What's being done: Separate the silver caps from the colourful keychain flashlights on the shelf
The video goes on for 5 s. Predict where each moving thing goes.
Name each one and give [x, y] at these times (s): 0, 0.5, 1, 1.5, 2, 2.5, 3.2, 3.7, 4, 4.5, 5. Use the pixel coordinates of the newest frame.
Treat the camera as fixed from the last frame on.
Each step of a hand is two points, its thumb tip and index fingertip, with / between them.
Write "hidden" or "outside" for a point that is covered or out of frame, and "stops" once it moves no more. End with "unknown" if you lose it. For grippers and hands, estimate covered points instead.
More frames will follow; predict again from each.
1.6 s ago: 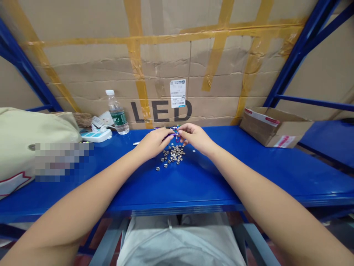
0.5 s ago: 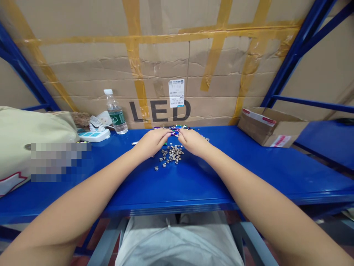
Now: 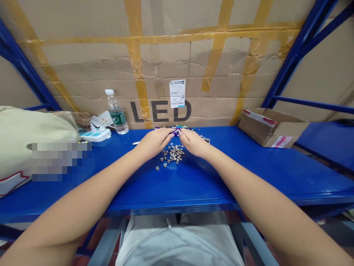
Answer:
purple keychain flashlight: [175, 133] [176, 142] [174, 139] [178, 138] [176, 138] [174, 138] [169, 142] [159, 136] hidden hidden hidden
purple carabiner clip: [185, 123] [189, 118] [201, 139] hidden hidden hidden hidden hidden hidden hidden hidden
left hand: [173, 135]/[176, 131] [177, 144]/[179, 141] [174, 143]/[177, 138] [176, 140]/[177, 139] [176, 139]/[180, 137] [175, 136]/[175, 140] [174, 144]/[175, 144] [159, 138]/[161, 136] [149, 138]/[151, 137] [149, 144]/[151, 144] [162, 131]/[165, 131]
right hand: [178, 132]/[180, 139] [188, 120]/[190, 128] [195, 127]/[200, 134] [179, 134]/[182, 142] [179, 134]/[182, 140] [178, 133]/[179, 141] [178, 142]/[181, 147] [179, 143]/[179, 145] [170, 147]/[169, 148] [165, 149]/[163, 151] [188, 129]/[183, 128]

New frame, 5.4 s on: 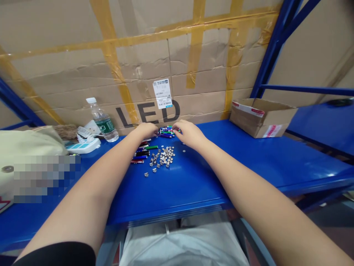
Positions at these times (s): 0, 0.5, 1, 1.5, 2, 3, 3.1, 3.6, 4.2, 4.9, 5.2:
purple keychain flashlight: hidden hidden hidden hidden [161, 127] [166, 131] [165, 131] [165, 135] [165, 132] stops
left hand: [155, 135]/[156, 136] [156, 134]/[154, 135] [153, 138]/[153, 137] [157, 138]/[157, 140] [162, 130]/[162, 129] [164, 135]/[167, 136] [163, 133]/[166, 133] [166, 139]/[170, 136] [161, 132]/[165, 131] [159, 129]/[163, 129] [160, 130]/[163, 129]
right hand: [175, 131]/[173, 131] [175, 134]/[172, 134] [173, 137]/[171, 136] [172, 138]/[171, 139] [169, 138]/[167, 128] [173, 123]/[176, 131] [172, 125]/[176, 131] [175, 125]/[178, 130] [169, 136]/[165, 129] [173, 130]/[177, 136] [173, 130]/[176, 134]

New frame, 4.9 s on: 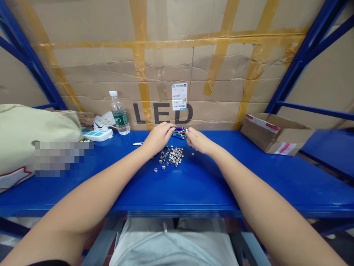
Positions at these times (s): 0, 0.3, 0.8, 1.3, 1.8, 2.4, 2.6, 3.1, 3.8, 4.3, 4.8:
left hand: [174, 128]/[176, 129] [174, 129]/[177, 129] [175, 132]/[178, 132] [173, 128]/[175, 129] [175, 130]/[177, 131] [172, 131]/[175, 130] [172, 132]/[175, 132] [172, 132]/[175, 132] [176, 139]/[177, 135] [176, 138]/[181, 132] [173, 139]/[179, 133]
right hand: [186, 131]/[189, 137] [186, 131]/[189, 135] [185, 133]/[188, 137] [184, 131]/[185, 139] [183, 135]/[178, 136] [181, 138]/[177, 134] [181, 140]/[177, 134] [182, 140]/[177, 134] [186, 136]/[182, 137] [186, 133]/[181, 129] [186, 135]/[179, 132]

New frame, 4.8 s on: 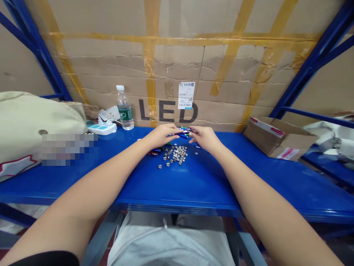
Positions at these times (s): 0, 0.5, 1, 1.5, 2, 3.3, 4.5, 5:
left hand: [178, 137]/[184, 132] [178, 134]/[184, 130] [181, 135]/[185, 131] [180, 134]/[184, 129] [180, 135]/[186, 131] [179, 131]/[182, 129] stops
right hand: [190, 134]/[184, 130] [191, 133]/[184, 129] [191, 133]/[186, 132] [191, 133]/[187, 127] [191, 132]/[189, 135] [190, 135]/[188, 137] [189, 134]/[191, 135] [188, 133]/[189, 137]

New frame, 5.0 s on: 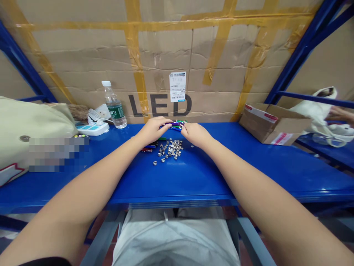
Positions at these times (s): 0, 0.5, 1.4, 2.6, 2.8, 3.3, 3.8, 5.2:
purple carabiner clip: hidden hidden hidden [181, 127] [182, 128] [184, 125] [194, 133] hidden
left hand: [171, 125]/[174, 123] [172, 128]/[176, 125] [171, 125]/[175, 123] [171, 130]/[175, 126] [172, 131]/[174, 127] [176, 135]/[179, 128] [173, 131]/[176, 127] [177, 132]/[171, 136]
right hand: [182, 127]/[183, 131] [180, 127]/[176, 125] [178, 129]/[174, 127] [181, 132]/[182, 135] [182, 131]/[181, 134] [184, 126]/[182, 128] [192, 134]/[194, 136] [181, 126]/[184, 134]

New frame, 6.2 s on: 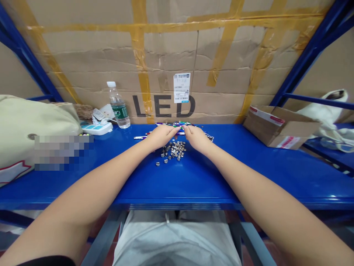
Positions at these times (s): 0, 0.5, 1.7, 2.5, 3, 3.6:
purple keychain flashlight: [180, 129] [179, 131] [162, 131] hidden hidden hidden
small silver cap: [183, 129] [182, 130] [175, 140] [169, 150] hidden hidden
silver keychain flashlight: hidden hidden hidden hidden [162, 124] [170, 125]
left hand: [180, 127]/[175, 139] [182, 133]/[174, 142] [166, 133]/[168, 131] [160, 133]/[163, 134] [161, 126]/[162, 125] [168, 126]/[170, 124]
right hand: [184, 126]/[185, 136] [181, 128]/[180, 137] [174, 140]/[181, 143] [170, 151]/[168, 152] [184, 131]/[181, 133] [177, 133]/[178, 126]

